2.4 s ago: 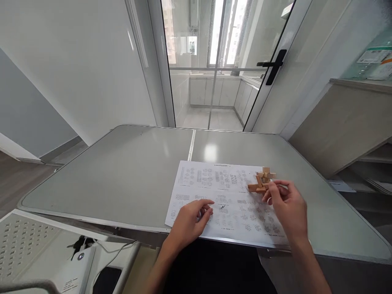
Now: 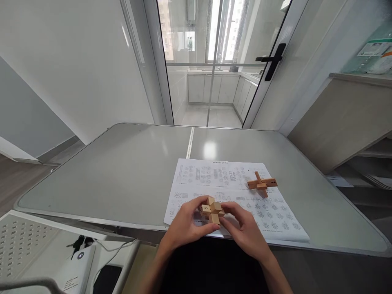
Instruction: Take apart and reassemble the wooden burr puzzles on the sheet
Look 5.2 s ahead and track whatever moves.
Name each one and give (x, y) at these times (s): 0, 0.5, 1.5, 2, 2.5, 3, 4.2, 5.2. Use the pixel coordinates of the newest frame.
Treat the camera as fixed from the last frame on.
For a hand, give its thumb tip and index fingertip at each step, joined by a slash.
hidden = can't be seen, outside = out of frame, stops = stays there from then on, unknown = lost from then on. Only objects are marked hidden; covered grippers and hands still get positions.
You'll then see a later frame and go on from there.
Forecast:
light wooden notched block: (214, 217) (215, 219) (214, 220) (214, 219) (214, 221) (215, 223) (189, 186) (189, 186)
light wooden block with logo: (209, 209) (211, 209) (213, 210) (211, 209) (209, 212) (211, 212) (215, 203) (217, 211)
left hand: (220, 225)/(215, 206) (221, 227)/(211, 209) (221, 229)/(211, 208) (220, 227)/(212, 208) (222, 228)/(215, 211) (222, 231)/(216, 209) (214, 213)/(213, 212) (215, 214)/(216, 210)
right hand: (219, 216)/(216, 209) (218, 213)/(219, 216) (218, 215)/(216, 211) (220, 215)/(216, 209) (219, 214)/(218, 209) (222, 211)/(222, 208) (226, 206)/(229, 205) (228, 203)/(221, 204)

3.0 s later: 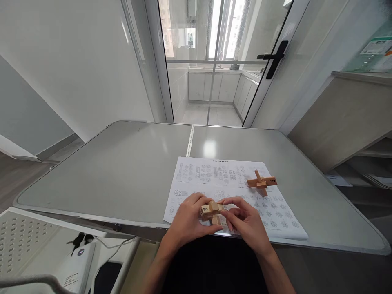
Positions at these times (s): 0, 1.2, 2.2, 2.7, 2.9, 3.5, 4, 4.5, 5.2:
light wooden notched block: (215, 220) (189, 184) stops
light wooden block with logo: (210, 210) (215, 201) (217, 209) (215, 210) (215, 210) (212, 210) (212, 211) (214, 207) (218, 201)
light wooden notched block: (214, 205) (214, 206) (218, 202) (216, 203) (216, 205) (215, 203) (215, 204) (215, 201) (206, 195)
left hand: (221, 229)/(216, 207) (213, 211)/(212, 210) (214, 212)/(216, 208) (216, 213)/(215, 210) (215, 212)/(214, 210) (215, 212)/(214, 210) (217, 213)/(214, 212) (216, 214)/(210, 215) (209, 201)/(204, 207)
right hand: (221, 209)/(222, 206) (226, 204)/(228, 203) (227, 201)/(220, 202) (224, 205)/(219, 211) (224, 207)/(220, 213) (223, 209)/(220, 214) (224, 211)/(222, 216) (223, 209)/(221, 215) (228, 202)/(225, 209)

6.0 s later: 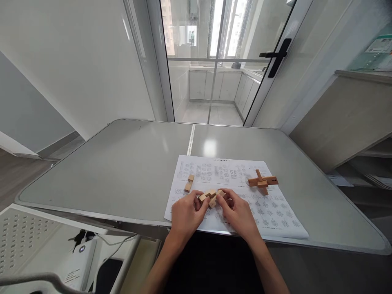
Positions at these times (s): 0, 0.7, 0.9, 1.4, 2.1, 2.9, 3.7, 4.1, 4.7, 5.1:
light wooden notched block: (189, 183) (189, 183) (189, 183) (191, 173) (192, 161) stops
light wooden block with logo: (216, 200) (207, 190) (208, 188) (200, 178) (199, 166) stops
light wooden notched block: (207, 195) (202, 189) (203, 188) (197, 176) (197, 163) stops
left hand: (207, 198)/(204, 199) (206, 198)/(199, 194) (205, 198)/(202, 195) (198, 185)/(194, 184) (196, 164)/(183, 166) (191, 153)/(185, 160) (176, 160)/(176, 160) stops
right hand: (217, 194)/(217, 193) (216, 200)/(213, 191) (216, 199)/(213, 193) (216, 200)/(213, 194) (216, 200)/(213, 194) (216, 200)/(213, 194) (216, 201)/(212, 200) (216, 201)/(212, 201) (216, 201)/(212, 200) (230, 192)/(236, 180)

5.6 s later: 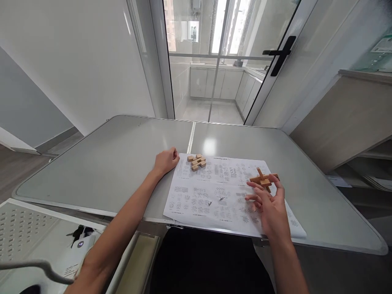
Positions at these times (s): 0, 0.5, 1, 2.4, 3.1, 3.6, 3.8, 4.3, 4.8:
brown slotted wooden slat: (263, 180) (261, 182) (241, 186) (211, 194) (210, 192) (215, 184) (215, 183) (218, 189) (219, 190)
brown C-shaped wooden slat: (262, 177) (259, 176) (238, 182) (211, 191) (212, 189) (211, 185) (212, 184) (216, 182) (217, 182)
brown notched wooden slat: (265, 182) (266, 179) (241, 188) (209, 194) (211, 196) (212, 186) (214, 185) (216, 192) (216, 193)
left hand: (176, 157)/(176, 158) (176, 157)/(176, 158) (177, 157)/(176, 158) (214, 185)/(219, 184) (209, 204)/(218, 193) (212, 188)/(217, 186) (213, 188)/(220, 182) (215, 200)/(222, 186) (215, 202)/(222, 187)
right hand: (254, 186)/(268, 176) (245, 190)/(248, 183) (238, 193)/(239, 203) (212, 202)/(221, 214) (213, 202)/(220, 212) (205, 206)/(208, 212) (207, 201)/(208, 208) (213, 197)/(213, 203) (214, 198)/(215, 204)

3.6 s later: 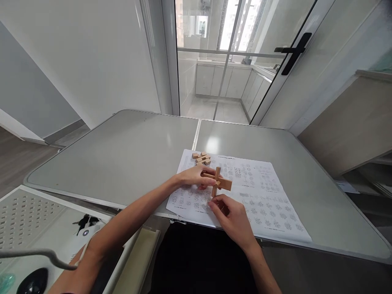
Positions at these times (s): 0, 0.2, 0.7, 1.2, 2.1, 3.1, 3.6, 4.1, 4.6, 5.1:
brown slotted wooden slat: (220, 181) (221, 180) (223, 186) (224, 187) (227, 187) (232, 186) (237, 184) (233, 185) (232, 185) (225, 187)
brown C-shaped wooden slat: (216, 182) (218, 181) (221, 180) (222, 179) (224, 175) (228, 176) (237, 176) (232, 177) (231, 177) (223, 181)
brown notched wooden slat: (217, 183) (219, 182) (220, 189) (221, 190) (216, 185) (222, 192) (219, 171) (211, 170) (211, 169) hidden
left hand: (217, 185)/(221, 183) (218, 185)/(225, 180) (220, 197)/(227, 184) (219, 199)/(227, 185) (221, 191)/(218, 185) (216, 194)/(216, 187) (217, 173)/(211, 172) (210, 172)/(211, 165) (209, 169)/(209, 166) (217, 170)/(218, 176)
right hand: (210, 203)/(212, 208) (212, 198)/(211, 205) (217, 194)/(216, 201) (219, 195)/(218, 202) (223, 191)/(223, 200) (236, 189)/(230, 193) (243, 188)/(237, 194) (239, 189)/(233, 194) (238, 189)/(233, 196) (231, 190)/(227, 198)

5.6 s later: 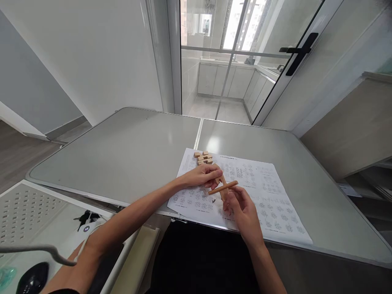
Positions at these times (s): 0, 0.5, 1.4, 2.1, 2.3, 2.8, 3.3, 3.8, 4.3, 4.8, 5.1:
brown slotted wooden slat: (224, 188) (224, 188) (225, 192) (227, 198) (227, 198) (228, 199) (227, 198) (227, 198) (227, 201) (219, 195) (215, 189)
brown C-shaped wooden slat: (223, 184) (225, 187) (224, 187) (224, 186) (224, 186) (224, 186) (224, 186) (224, 186) (214, 166) (217, 167) (214, 169)
left hand: (224, 173)/(219, 184) (224, 173)/(222, 186) (224, 173)/(219, 186) (225, 173)/(218, 185) (225, 174)/(219, 185) (224, 175)/(218, 186) (224, 174)/(218, 185) (224, 174)/(218, 185) (212, 154)/(210, 166) (215, 155)/(210, 165) (214, 156)/(208, 165)
right hand: (228, 191)/(226, 190) (228, 198)/(227, 184) (225, 198)/(228, 190) (227, 198)/(232, 197) (227, 198)/(232, 197) (229, 198)/(232, 196) (230, 198)/(231, 194) (231, 198)/(230, 194) (230, 198)/(230, 196) (220, 191)/(217, 190) (218, 191)/(218, 185)

